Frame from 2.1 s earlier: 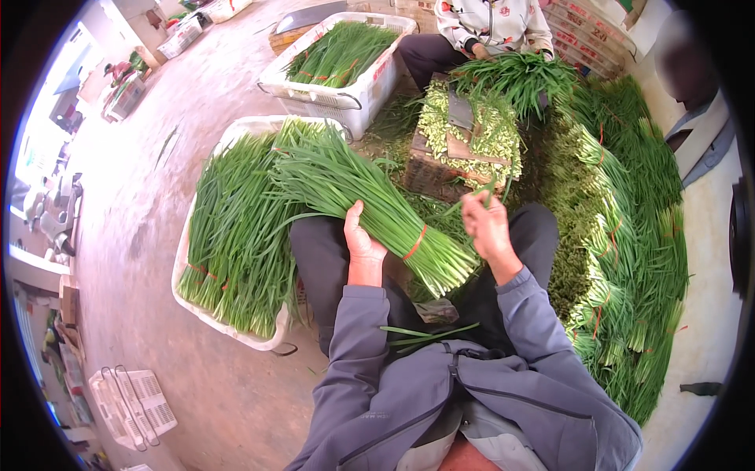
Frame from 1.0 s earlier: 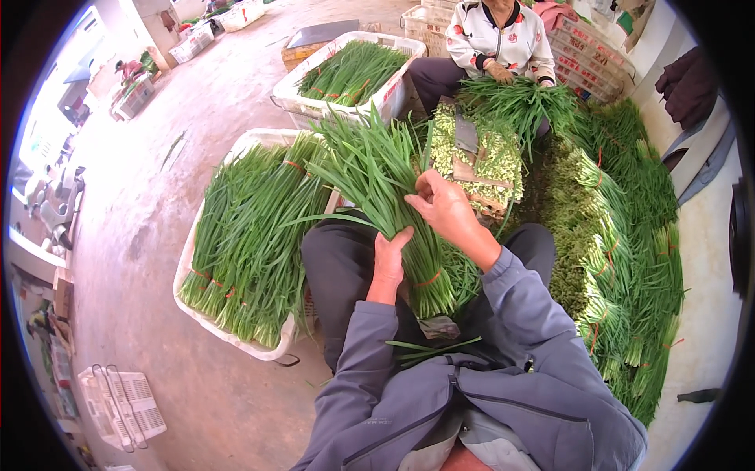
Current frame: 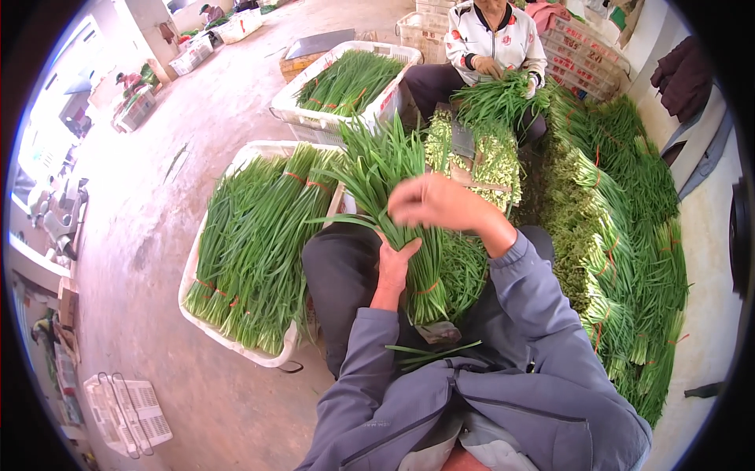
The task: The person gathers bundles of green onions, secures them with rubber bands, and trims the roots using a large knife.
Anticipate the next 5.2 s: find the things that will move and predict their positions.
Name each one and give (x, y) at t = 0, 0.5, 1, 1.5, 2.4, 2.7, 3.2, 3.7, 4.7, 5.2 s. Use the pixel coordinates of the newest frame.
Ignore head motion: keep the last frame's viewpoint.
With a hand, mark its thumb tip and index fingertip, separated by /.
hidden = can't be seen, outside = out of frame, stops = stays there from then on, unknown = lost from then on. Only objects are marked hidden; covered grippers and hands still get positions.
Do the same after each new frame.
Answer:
bundle of green onions with red band: (405, 231) (413, 219) (411, 219) (419, 218) (409, 220) (411, 221) (408, 222) (415, 222) (420, 220) (423, 219)
left hand: (419, 241)/(410, 223) (427, 243)/(419, 225) (424, 243)/(415, 224) (426, 244)/(418, 226) (425, 241)/(412, 227) (427, 238)/(408, 226) (428, 239)/(409, 230) (428, 240)/(408, 231) (434, 245)/(415, 234) (435, 246)/(415, 234)
right hand: (404, 214)/(401, 210) (413, 134)/(412, 139) (434, 130)/(427, 137) (407, 171)/(400, 163) (423, 156)/(431, 178) (391, 190)/(386, 178) (407, 200)/(415, 206) (384, 205)/(389, 201) (404, 147)/(402, 145) (403, 174)/(395, 162)

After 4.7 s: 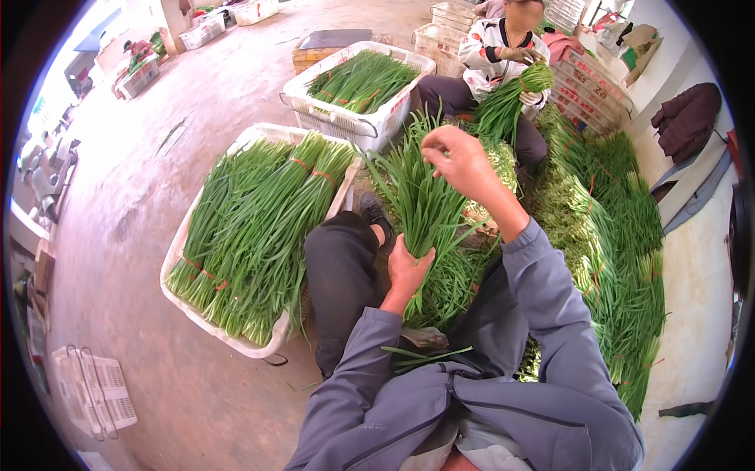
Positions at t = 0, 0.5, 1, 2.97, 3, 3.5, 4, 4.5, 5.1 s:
bundle of green onions with red band: (421, 224) (423, 224) (423, 224) (415, 222) (412, 220) (446, 223) (446, 224) (428, 211) (407, 212)
left hand: (432, 249)/(414, 238) (432, 251)/(414, 238) (432, 252)/(414, 238) (421, 245)/(407, 231) (419, 245)/(404, 229) (447, 249)/(431, 231) (448, 241)/(435, 225) (419, 216)/(418, 214) (403, 220)/(404, 216)
right hand: (424, 150)/(422, 148) (415, 177)/(408, 164) (414, 181)/(405, 165) (473, 225)/(470, 223) (472, 219)/(470, 217) (492, 204)/(490, 179) (477, 204)/(476, 195) (472, 279)/(482, 250) (426, 216)/(445, 189)

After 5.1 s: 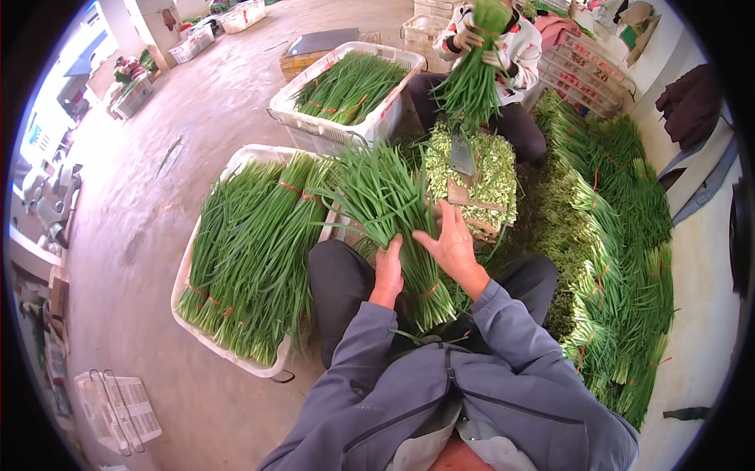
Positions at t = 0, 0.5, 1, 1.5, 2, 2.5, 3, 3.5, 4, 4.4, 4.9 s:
bundle of green onions with red band: (399, 230) (402, 228) (402, 220) (410, 229) (428, 222) (401, 229) (398, 225) (400, 226) (383, 230) (400, 220) (411, 222)
left hand: (397, 236)/(398, 230) (406, 239)/(407, 234) (412, 239)/(412, 234) (405, 233)/(411, 229) (404, 233)/(409, 234) (398, 235)/(403, 229) (392, 234)/(400, 227) (394, 235)/(400, 227) (380, 232)/(386, 226) (395, 234)/(401, 226) (392, 235)/(400, 225)
right hand: (417, 236)/(435, 206) (403, 211)/(406, 211) (397, 225)/(396, 220) (461, 249)/(462, 225) (433, 244)/(428, 231) (407, 247)/(426, 219) (410, 247)/(425, 223) (416, 197)/(421, 197) (502, 220)/(493, 226) (413, 233)/(438, 207) (433, 223)/(437, 212)

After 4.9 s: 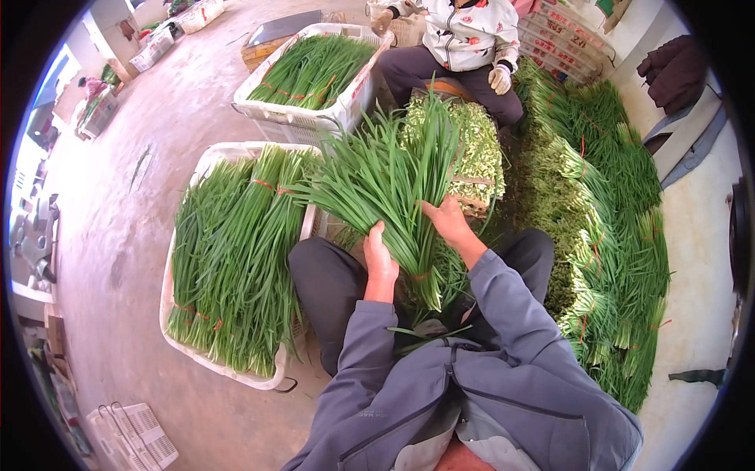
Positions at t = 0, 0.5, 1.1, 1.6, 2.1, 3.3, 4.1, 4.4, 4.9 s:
bundle of green onions with red band: (395, 206) (382, 211) (408, 215) (399, 217) (397, 209) (406, 207) (404, 205) (411, 214) (420, 210)
left hand: (376, 222)/(383, 210) (368, 222)/(379, 213) (386, 214)/(397, 205) (399, 220)/(399, 215) (392, 222)/(392, 213) (404, 225)/(404, 215) (415, 229)/(416, 221) (413, 229)/(415, 223) (400, 224)/(402, 211)
right hand: (418, 205)/(421, 192) (404, 225)/(407, 221) (413, 241)/(433, 205) (409, 241)/(412, 215) (409, 228)/(426, 201) (410, 173)/(408, 184) (411, 194)/(418, 209) (380, 177)/(382, 174) (416, 234)/(436, 198)

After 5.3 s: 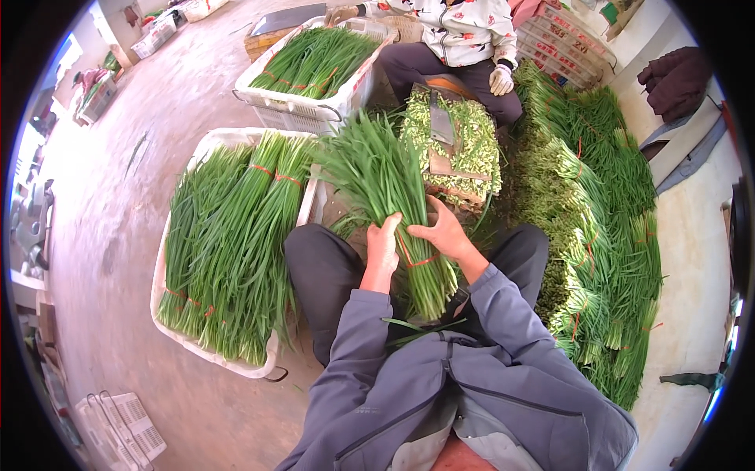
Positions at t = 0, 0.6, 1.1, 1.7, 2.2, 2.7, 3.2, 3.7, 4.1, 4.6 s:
bundle of green onions with red band: (395, 206) (377, 204) (372, 203) (373, 206) (359, 207) (365, 205) (369, 205) (391, 199) stops
left hand: (393, 214)/(392, 207) (376, 213)/(380, 206) (371, 212)/(376, 208) (360, 207)/(366, 199) (353, 210)/(359, 203) (356, 209)/(364, 201) (363, 210)/(375, 199) (381, 217)/(376, 208) (375, 218)/(375, 211) (382, 219)/(382, 213)
right hand: (406, 229)/(417, 198) (401, 233)/(422, 193) (409, 225)/(411, 221) (456, 218)/(458, 212) (423, 227)/(423, 225) (401, 236)/(403, 229) (416, 231)/(429, 205) (398, 223)/(407, 206) (413, 220)/(414, 210) (400, 213)/(398, 199)

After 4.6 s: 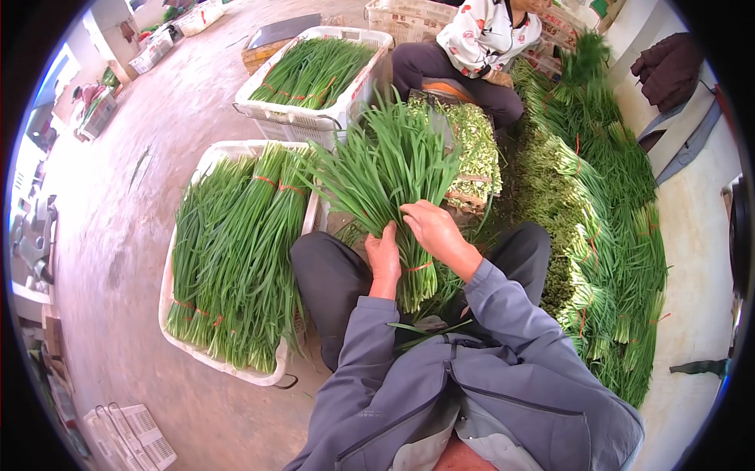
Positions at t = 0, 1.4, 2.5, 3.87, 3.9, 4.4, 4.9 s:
bundle of green onions with red band: (399, 203) (390, 208) (399, 205) (397, 206) (398, 207) (392, 208) (375, 216)
left hand: (389, 223)/(389, 217) (382, 221)/(382, 213) (394, 228)/(389, 215) (404, 228)/(401, 213) (404, 228)/(402, 213) (402, 226)/(399, 211) (375, 215)/(377, 202)
right hand: (407, 217)/(405, 203) (461, 270)/(462, 268) (413, 222)/(415, 209) (407, 251)/(415, 215) (409, 250)/(415, 215) (409, 224)/(418, 218) (453, 208)/(452, 213)

